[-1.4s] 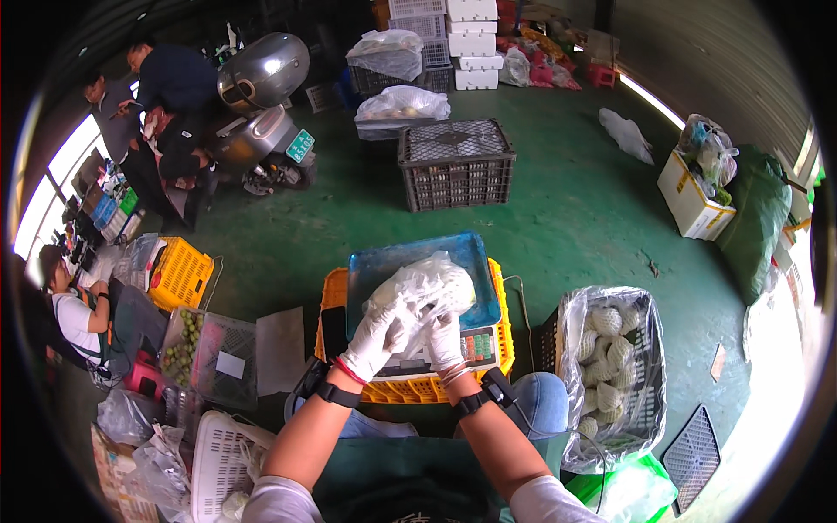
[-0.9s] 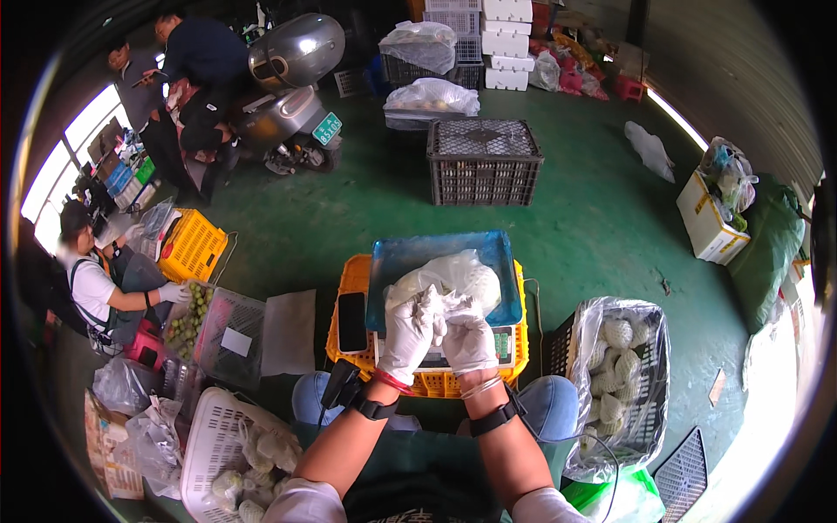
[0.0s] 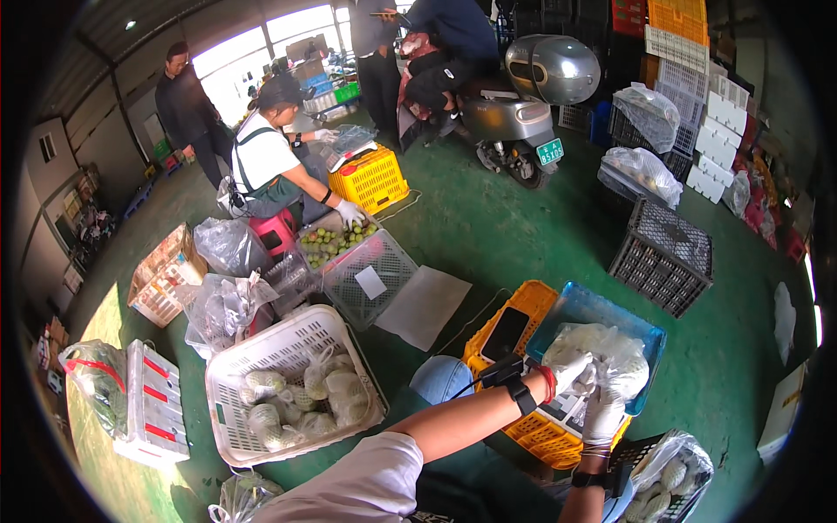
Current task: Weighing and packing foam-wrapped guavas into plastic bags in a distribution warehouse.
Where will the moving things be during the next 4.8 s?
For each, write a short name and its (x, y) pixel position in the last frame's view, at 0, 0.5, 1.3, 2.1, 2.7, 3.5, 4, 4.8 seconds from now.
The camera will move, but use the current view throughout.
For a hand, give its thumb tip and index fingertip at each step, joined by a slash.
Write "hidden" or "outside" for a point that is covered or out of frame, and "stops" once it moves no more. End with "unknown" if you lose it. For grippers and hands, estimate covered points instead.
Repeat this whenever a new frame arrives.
clear plastic bag of foam-wrapped guavas: (602, 358) (603, 366) (595, 358) (604, 363) (529, 405) (301, 409) stops
left hand: (592, 349)/(597, 361) (599, 311)/(587, 318) (606, 360)/(609, 355) (608, 327)/(607, 320) (528, 352)/(527, 343) (520, 420)/(518, 403) (555, 447)/(557, 433) (559, 486)/(565, 472)
right hand: (594, 386)/(598, 371) (603, 430)/(605, 432) (609, 358)/(614, 334) (609, 392)/(606, 396) (540, 402)/(544, 384) (560, 386)/(562, 384) (569, 396)/(574, 398) (622, 366)/(620, 362)

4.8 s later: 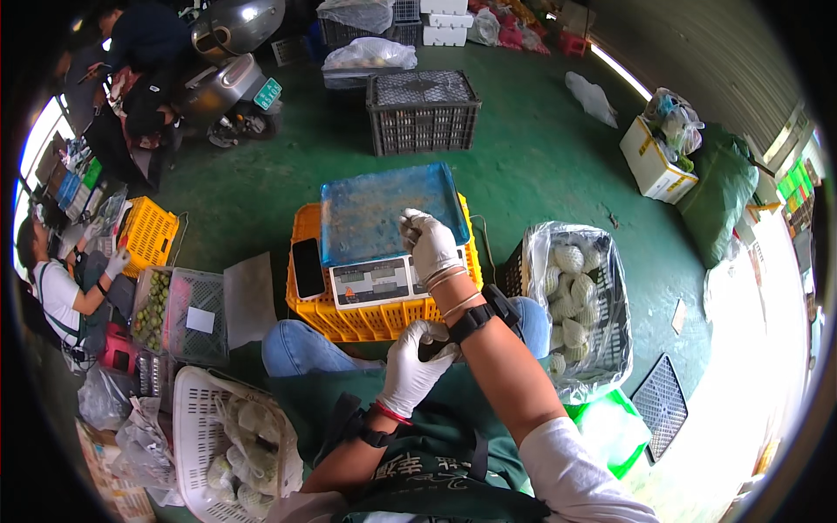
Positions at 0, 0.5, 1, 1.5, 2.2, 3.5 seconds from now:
left hand: (450, 347)/(440, 334) (445, 333)/(438, 322) (443, 322)/(432, 318) (466, 316)/(451, 297) (462, 337)/(482, 341) (386, 275)/(381, 270)
right hand: (413, 214)/(408, 212) (427, 187)/(421, 184) (389, 237)/(389, 237) (412, 233)/(415, 234) (460, 208)/(456, 207) (358, 367)/(355, 354)

